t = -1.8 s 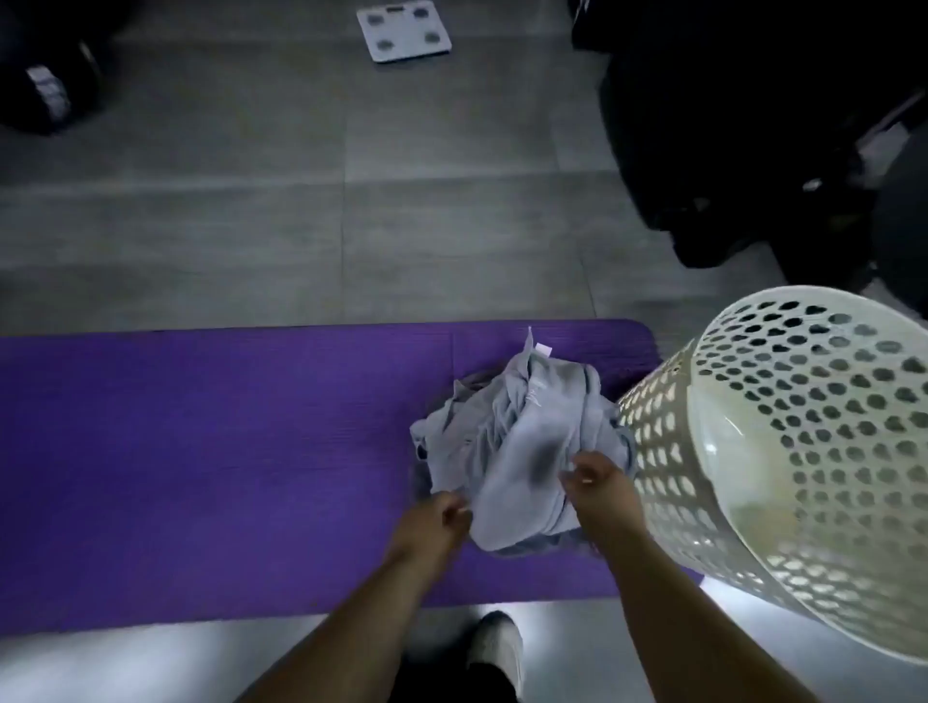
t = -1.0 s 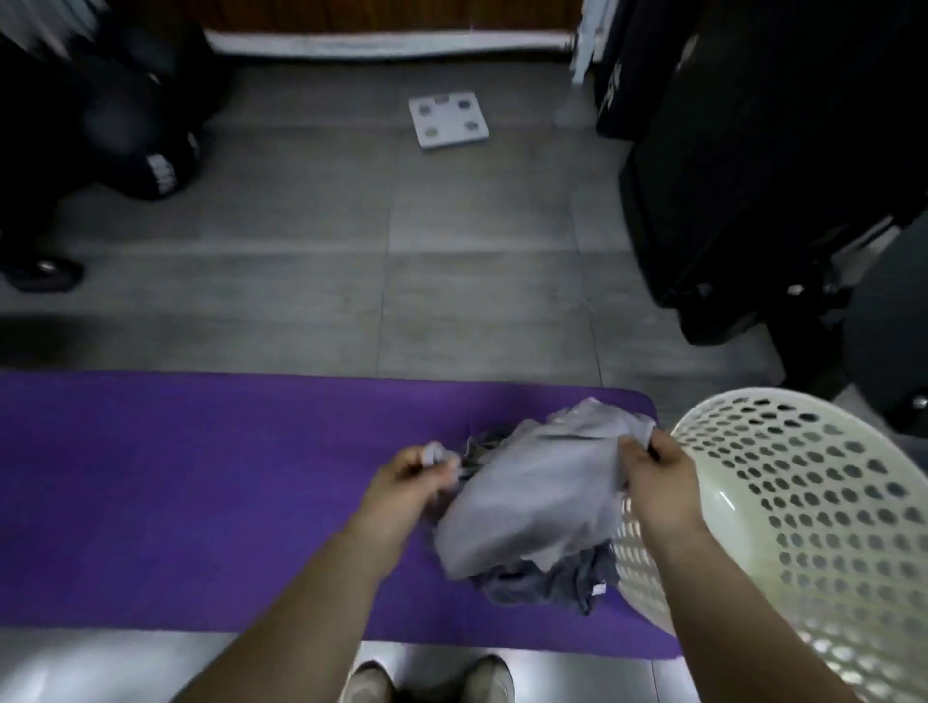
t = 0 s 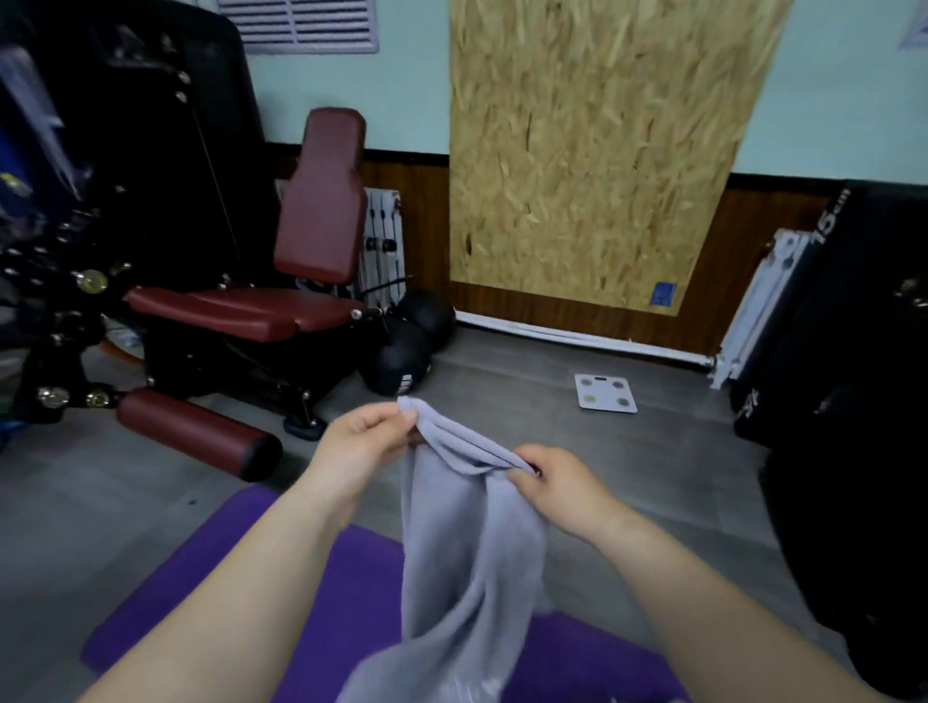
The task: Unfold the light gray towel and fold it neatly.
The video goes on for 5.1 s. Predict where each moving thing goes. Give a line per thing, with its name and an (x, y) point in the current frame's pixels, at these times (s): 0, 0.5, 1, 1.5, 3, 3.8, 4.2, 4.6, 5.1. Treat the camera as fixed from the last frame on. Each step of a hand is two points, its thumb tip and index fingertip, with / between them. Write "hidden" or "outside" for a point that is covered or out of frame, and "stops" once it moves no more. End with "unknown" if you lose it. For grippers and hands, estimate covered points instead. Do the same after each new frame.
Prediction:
light gray towel: (464, 558) (302, 488) (278, 450) (246, 514) (183, 557) (263, 613) (282, 625) (276, 618) (293, 626)
left hand: (417, 412)/(434, 416) (312, 436)/(304, 422) (270, 452)/(227, 448) (275, 460)/(233, 466) (135, 507)/(105, 500) unknown
right hand: (504, 468)/(508, 486) (306, 403)/(301, 407) (318, 363)/(314, 364) (304, 485)/(320, 460) (267, 572)/(278, 577) (298, 678)/(314, 655) (279, 638)/(299, 621) (270, 632)/(287, 608) (277, 638)/(296, 617)

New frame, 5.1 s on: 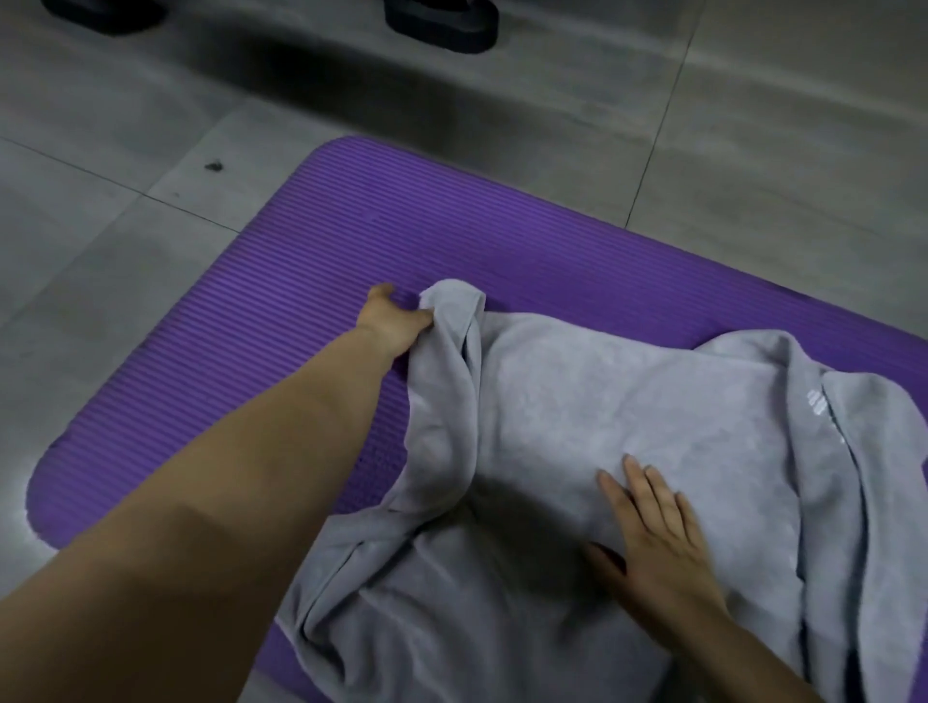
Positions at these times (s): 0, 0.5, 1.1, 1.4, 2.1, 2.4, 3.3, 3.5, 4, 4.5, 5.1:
light gray towel: (624, 493) (583, 449) (566, 443) (533, 442) (528, 449) (526, 453) (556, 442) (553, 444) (540, 471) (588, 481) (615, 501)
left hand: (432, 308)/(393, 287) (352, 220)/(322, 168) (290, 532)/(283, 528) (128, 522)/(147, 508) (219, 474)/(219, 487) (214, 471)/(227, 460) (414, 207)/(417, 191) (413, 274)/(404, 242) (386, 403)/(373, 344) (679, 600)/(687, 505) (672, 602)/(698, 508)
right hand: (583, 519)/(604, 463) (576, 507)/(590, 437) (536, 512)/(557, 466) (534, 533)/(543, 463) (522, 547)/(532, 500) (522, 504)/(542, 469) (543, 467)/(557, 420) (541, 465)/(560, 432) (720, 521)/(708, 466) outside outside

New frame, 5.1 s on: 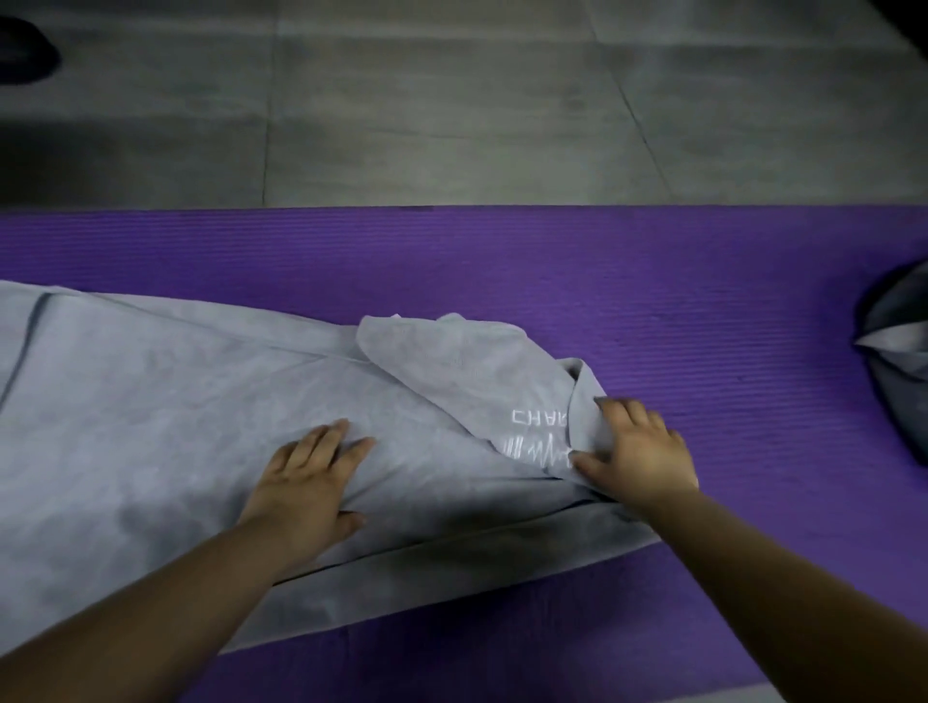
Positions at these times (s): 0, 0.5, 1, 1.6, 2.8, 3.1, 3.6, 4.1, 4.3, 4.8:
light gray towel: (290, 449) (375, 468) (391, 461) (442, 438) (266, 459) (154, 473) (66, 524) (39, 501) (271, 471) (561, 460)
left hand: (375, 501)/(372, 415) (380, 504)/(374, 403) (412, 444)/(384, 380) (428, 429)/(416, 367) outside outside outside outside (2, 653)/(37, 622) (601, 532)/(587, 547)
right hand: (571, 444)/(593, 392) (820, 516)/(891, 529) (656, 376)/(654, 362) (752, 406)/(774, 374) (262, 300)/(263, 271) (152, 302)/(174, 262) (19, 313)/(53, 285) outside/(46, 206) (221, 151)/(275, 161) (549, 353)/(578, 353)

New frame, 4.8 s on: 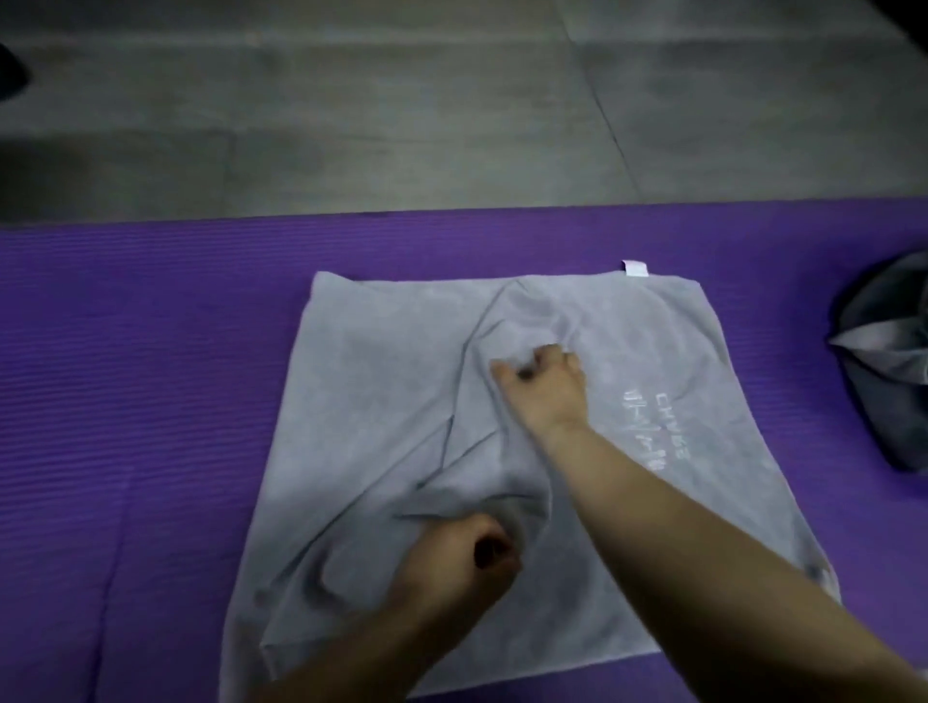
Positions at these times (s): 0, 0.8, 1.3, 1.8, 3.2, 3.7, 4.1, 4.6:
light gray towel: (500, 471) (518, 445) (497, 445) (518, 443) (557, 189) outside hidden outside
left hand: (531, 548)/(512, 565) (642, 545)/(622, 516) (580, 609)/(578, 608) outside/(570, 640) (85, 33)/(107, 41) unknown
right hand: (495, 360)/(531, 359) (704, 383)/(720, 394) (702, 604)/(707, 606) (813, 600)/(835, 604) outside unknown

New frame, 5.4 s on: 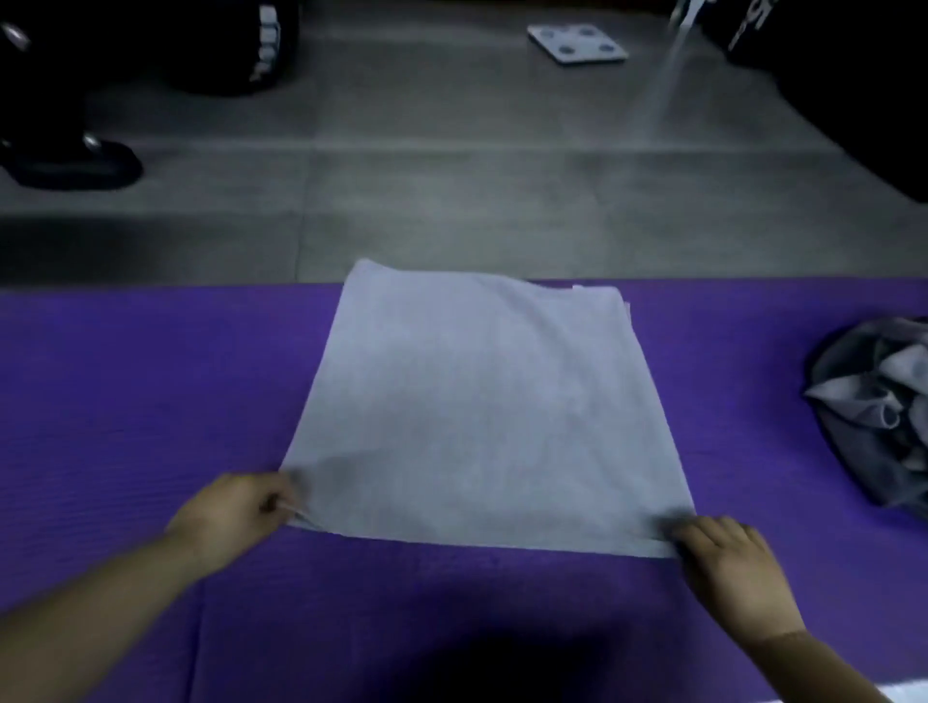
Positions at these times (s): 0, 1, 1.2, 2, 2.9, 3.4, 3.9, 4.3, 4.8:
light gray towel: (486, 417) (484, 458) (482, 453) (458, 474) (412, 472) (399, 471) (394, 469) (396, 470) (394, 484)
left hand: (291, 499)/(304, 507) (628, 474)/(617, 473) (722, 516)/(660, 471) (470, 449)/(464, 432) (409, 382)/(420, 349) (338, 389)/(333, 350) (318, 508)/(305, 449) (321, 603)/(290, 569) (312, 579)/(306, 602)
right hand: (684, 560)/(665, 531) (692, 577)/(720, 586) (690, 584)/(707, 582) (472, 550)/(452, 499) (363, 639)/(371, 649) (321, 640)/(323, 648) (393, 671)/(384, 646) (404, 673)/(414, 640) (262, 692)/(308, 617)

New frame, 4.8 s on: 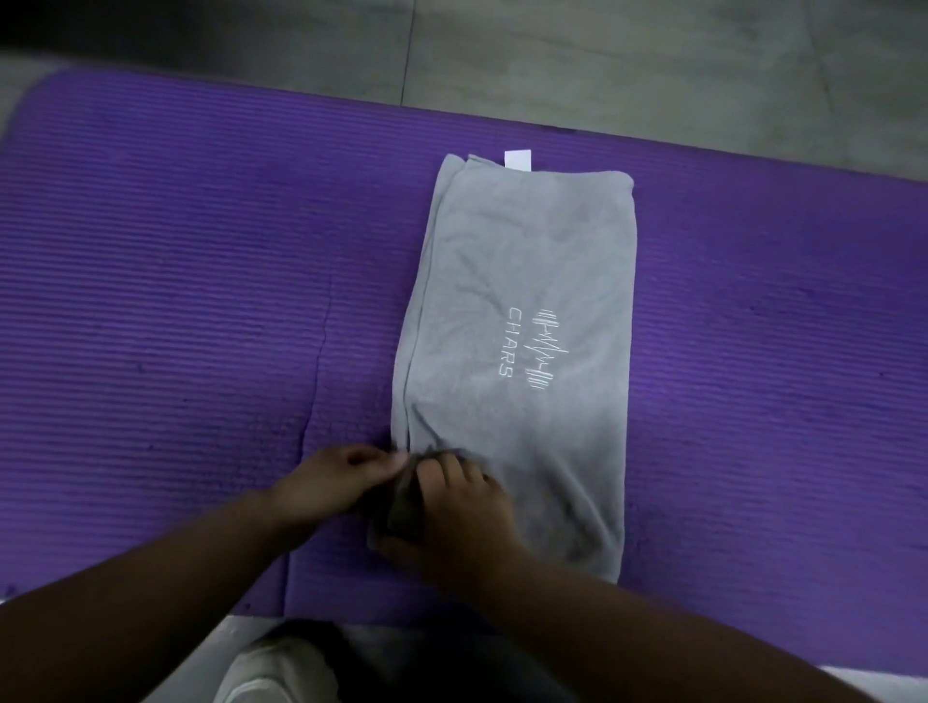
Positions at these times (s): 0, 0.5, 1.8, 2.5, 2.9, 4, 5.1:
light gray towel: (518, 374) (517, 361) (587, 390) (578, 387) (587, 358) (582, 357) (604, 370)
left hand: (426, 457)/(412, 476) (427, 256)/(425, 273) (618, 335)/(625, 294) (578, 431)/(584, 391) (575, 456)/(597, 396) (636, 395)/(663, 348) (625, 316)/(642, 280)
right hand: (367, 550)/(409, 488) (415, 518)/(399, 461) (582, 562)/(609, 532) (622, 248)/(629, 246) (625, 201)/(636, 200) (601, 606)/(581, 504) (648, 515)/(610, 518)

